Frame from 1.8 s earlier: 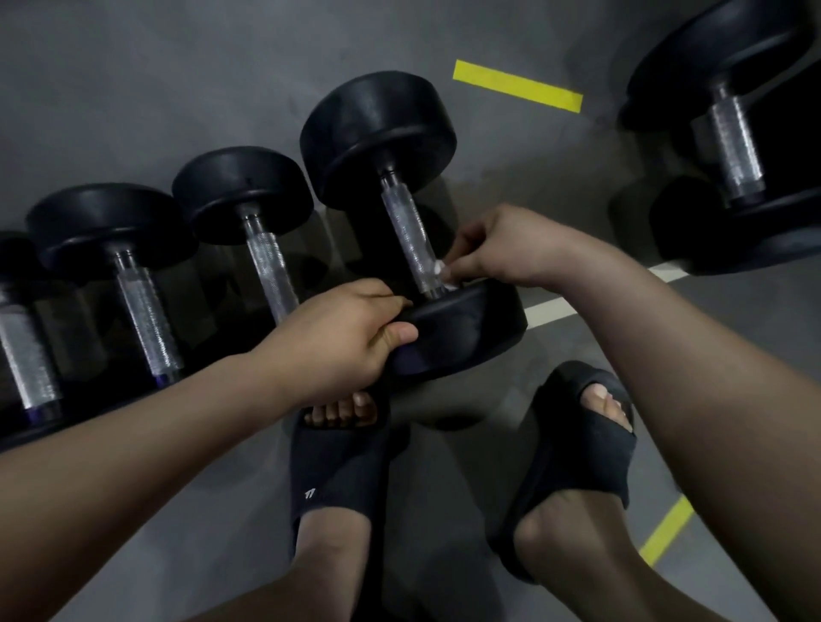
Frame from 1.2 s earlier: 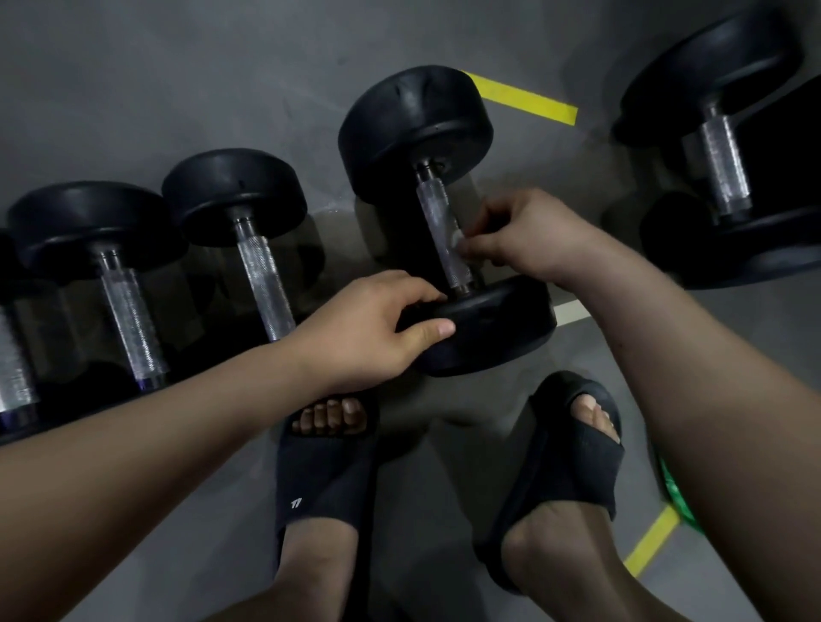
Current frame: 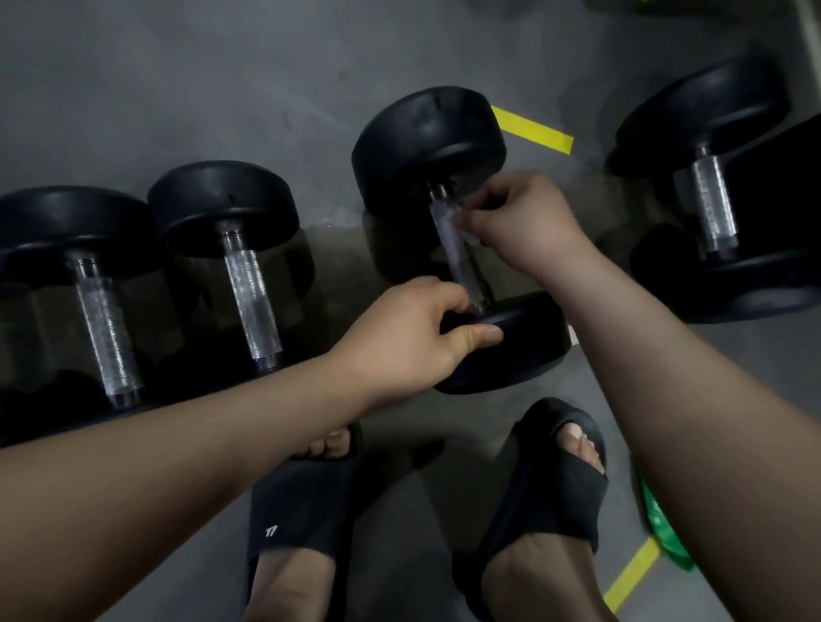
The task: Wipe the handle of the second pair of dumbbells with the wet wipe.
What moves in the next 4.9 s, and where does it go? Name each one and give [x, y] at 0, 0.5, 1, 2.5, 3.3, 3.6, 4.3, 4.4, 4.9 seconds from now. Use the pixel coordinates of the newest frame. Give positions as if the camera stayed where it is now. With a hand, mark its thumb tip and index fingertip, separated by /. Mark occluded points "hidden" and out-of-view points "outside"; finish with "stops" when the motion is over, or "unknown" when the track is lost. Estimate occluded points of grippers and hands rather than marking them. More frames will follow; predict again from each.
black dumbbell with chrome handle: [458, 247] [482, 238] [495, 235] [559, 217] [560, 212] [563, 214] [568, 214] stops
small white wet wipe: [452, 217] [467, 199] [480, 199] [550, 204] [553, 226] [579, 232] [577, 217] stops
left hand: [496, 329]/[469, 328] [490, 326]/[472, 311] [520, 316]/[475, 319] [554, 306]/[550, 288] [555, 303]/[531, 292] [527, 253]/[537, 230] [574, 224]/[569, 217] [564, 231]/[564, 226] [575, 238]/[564, 229]
right hand: [458, 214]/[469, 219] [470, 192]/[481, 196] [482, 192]/[497, 203] [552, 206]/[567, 212] [550, 232]/[586, 226] [577, 228]/[590, 230] [638, 248]/[623, 265] [636, 250]/[621, 266] [647, 254]/[623, 267]

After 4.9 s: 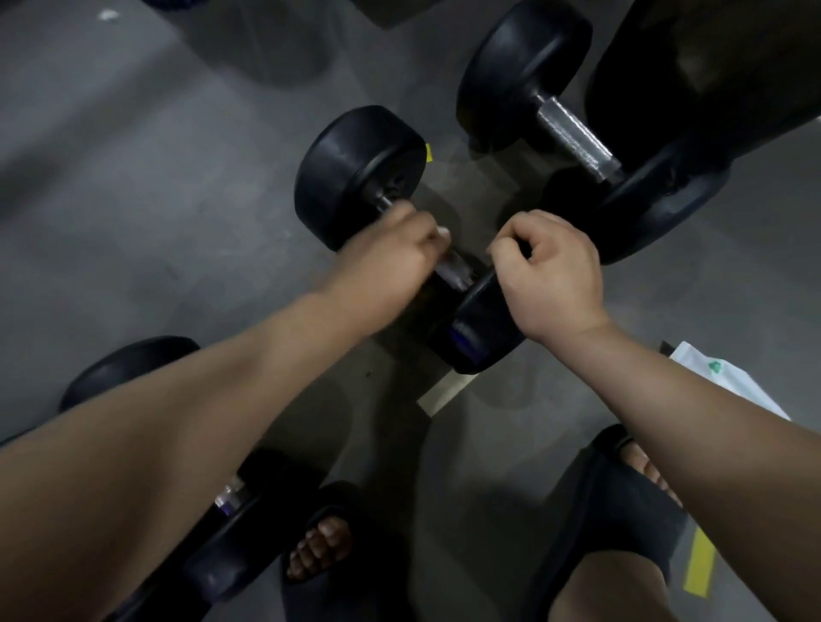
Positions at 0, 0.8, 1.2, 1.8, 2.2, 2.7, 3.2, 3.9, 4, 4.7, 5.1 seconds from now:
black dumbbell with chrome handle: [423, 241] [426, 245] [430, 250] [419, 238] [422, 238] [418, 238] [425, 239] [425, 238] [425, 239] [430, 226] [433, 226]
small white wet wipe: [443, 233] [412, 219] [396, 212] [427, 235] [447, 250] [472, 268] [457, 258] [436, 244] [433, 242] [434, 245] [428, 231]
left hand: [444, 252]/[436, 245] [372, 256]/[403, 179] [374, 279]/[389, 192] [435, 276]/[455, 255] [457, 279]/[470, 259] [447, 284]/[451, 282] [397, 252]/[412, 187] [421, 287]/[470, 242] [403, 255]/[440, 196] [430, 249]/[432, 240] [436, 243]/[431, 215]
right hand: [505, 241]/[497, 259] [502, 237]/[501, 261] [508, 238]/[513, 264] [504, 234]/[503, 258] [518, 232]/[504, 248] [518, 234]/[500, 249] [516, 233]/[499, 249] [519, 230]/[503, 247] [516, 230]/[501, 246] [494, 242]/[495, 263] [497, 238]/[499, 261]

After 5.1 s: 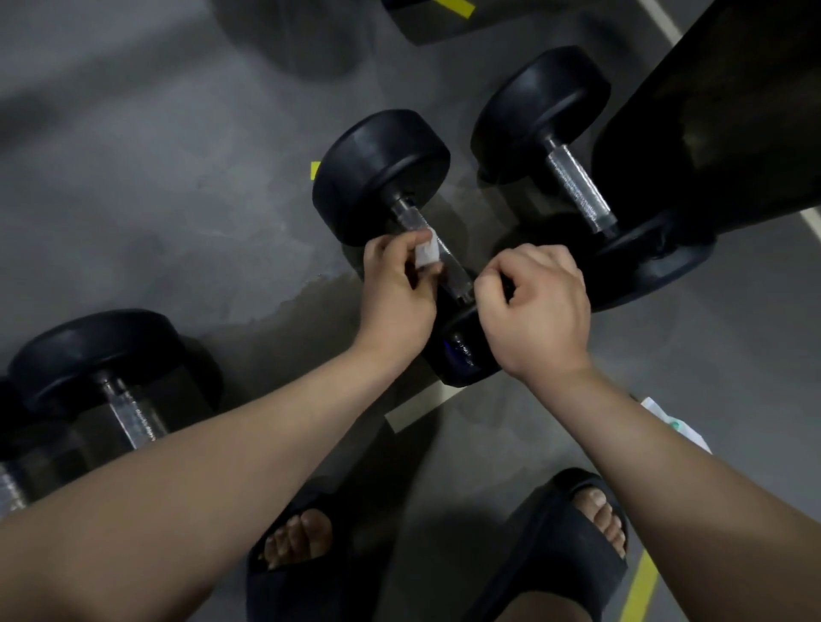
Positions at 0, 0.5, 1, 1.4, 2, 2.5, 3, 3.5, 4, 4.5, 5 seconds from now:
black dumbbell with chrome handle: [432, 247] [434, 249] [434, 249] [434, 249] [434, 250] [435, 248] [434, 249] [437, 247] [445, 238] stops
small white wet wipe: [426, 250] [419, 246] [427, 251] [433, 250] [410, 224] [409, 230] [413, 211] [416, 210] [464, 247] [474, 241] [466, 246]
left hand: [432, 263]/[431, 235] [427, 258]/[424, 230] [411, 245]/[405, 239] [436, 247]/[425, 243] [417, 208]/[408, 229] [413, 194]/[403, 231] [421, 218]/[416, 217] [419, 198]/[415, 223] [464, 269]/[466, 261] [441, 266]/[464, 250] [462, 271]/[462, 272]
right hand: [491, 271]/[490, 293] [494, 271]/[492, 295] [493, 273]/[492, 296] [493, 271]/[490, 295] [489, 273]/[491, 298] [489, 272]/[492, 296] [488, 274]/[489, 297] [493, 269]/[492, 294] [527, 249]/[513, 268] [504, 262]/[516, 277] [488, 261]/[506, 289]

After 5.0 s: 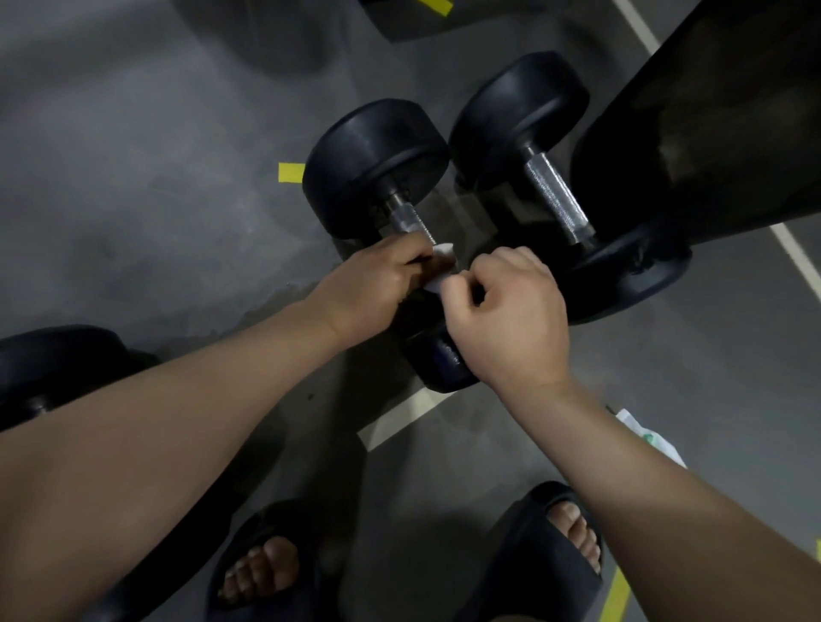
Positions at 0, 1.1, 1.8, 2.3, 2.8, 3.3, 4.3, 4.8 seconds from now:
black dumbbell with chrome handle: [421, 246] [441, 249] [448, 253] stops
small white wet wipe: [441, 258] [458, 260] [440, 221] [444, 223] [468, 260] [444, 227] [443, 238] [417, 217]
left hand: [438, 284]/[438, 285] [438, 281]/[453, 259] [418, 258]/[439, 217] [436, 255]/[455, 221] [437, 278]/[453, 265] [396, 270]/[436, 198] [420, 250]/[436, 226] [422, 194]/[412, 222]
right hand: [464, 275]/[483, 307] [500, 378]/[470, 309] [508, 271]/[495, 291] [518, 270]/[507, 292] [518, 274]/[506, 295] [519, 273]/[508, 295] [518, 276]/[507, 293] [514, 279]/[507, 295]

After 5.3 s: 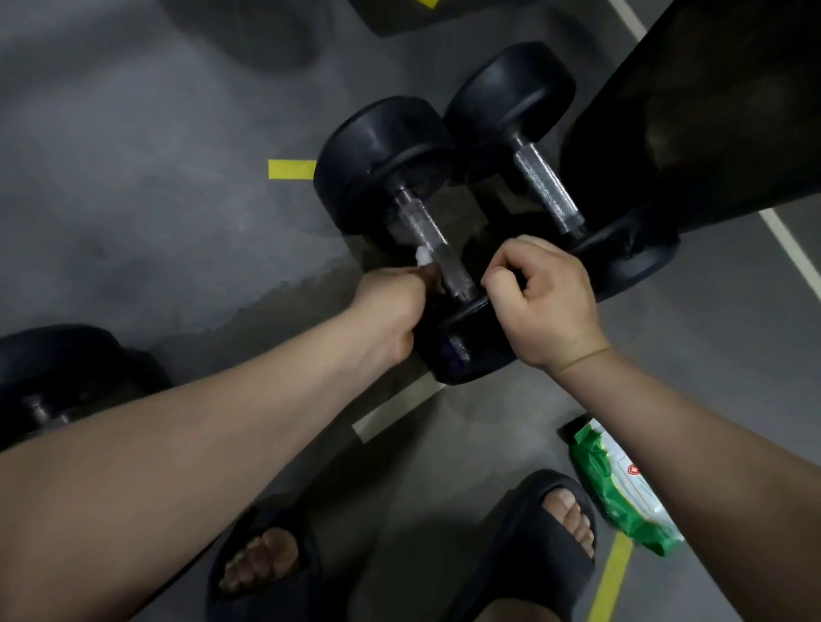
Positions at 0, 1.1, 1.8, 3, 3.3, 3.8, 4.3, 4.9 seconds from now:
small white wet wipe: [425, 258] [427, 233] [446, 232] [448, 241] [458, 279] [465, 268] [460, 288] [456, 290]
left hand: [437, 265]/[449, 273] [421, 237]/[419, 230] [418, 271]/[437, 215] [454, 245]/[430, 251] [427, 288]/[441, 280] [446, 281]/[448, 278] [468, 292]/[441, 292] [469, 290]/[451, 306]
right hand: [499, 269]/[494, 285] [501, 269]/[495, 284] [500, 269]/[496, 286] [520, 269]/[506, 277] [515, 266]/[502, 279] stops

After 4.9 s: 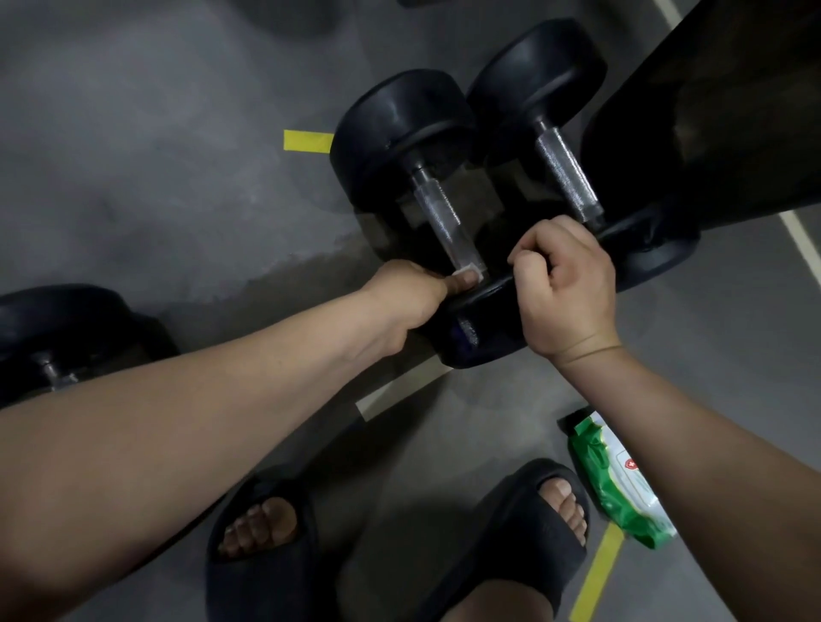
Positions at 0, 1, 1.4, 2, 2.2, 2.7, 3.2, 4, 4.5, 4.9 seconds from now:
small white wet wipe: [468, 273] [425, 186] [423, 178] [419, 186] [439, 183] [431, 178] [424, 180] [429, 215] [416, 210] [427, 204]
left hand: [481, 274]/[461, 289] [422, 169]/[422, 202] [431, 177]/[421, 197] [398, 207]/[407, 212] [350, 182]/[337, 194] [353, 175]/[336, 144] [353, 176]/[335, 144] [350, 178]/[333, 143] [344, 187]/[331, 178] [412, 222]/[418, 216]
right hand: [529, 251]/[519, 265] [520, 252]/[514, 266] [476, 211]/[472, 212] [427, 173]/[434, 178] [445, 180]/[444, 181] [431, 178]/[437, 195] [429, 184]/[441, 181] [425, 225]/[444, 203] [401, 216]/[434, 198] [428, 201]/[441, 203]

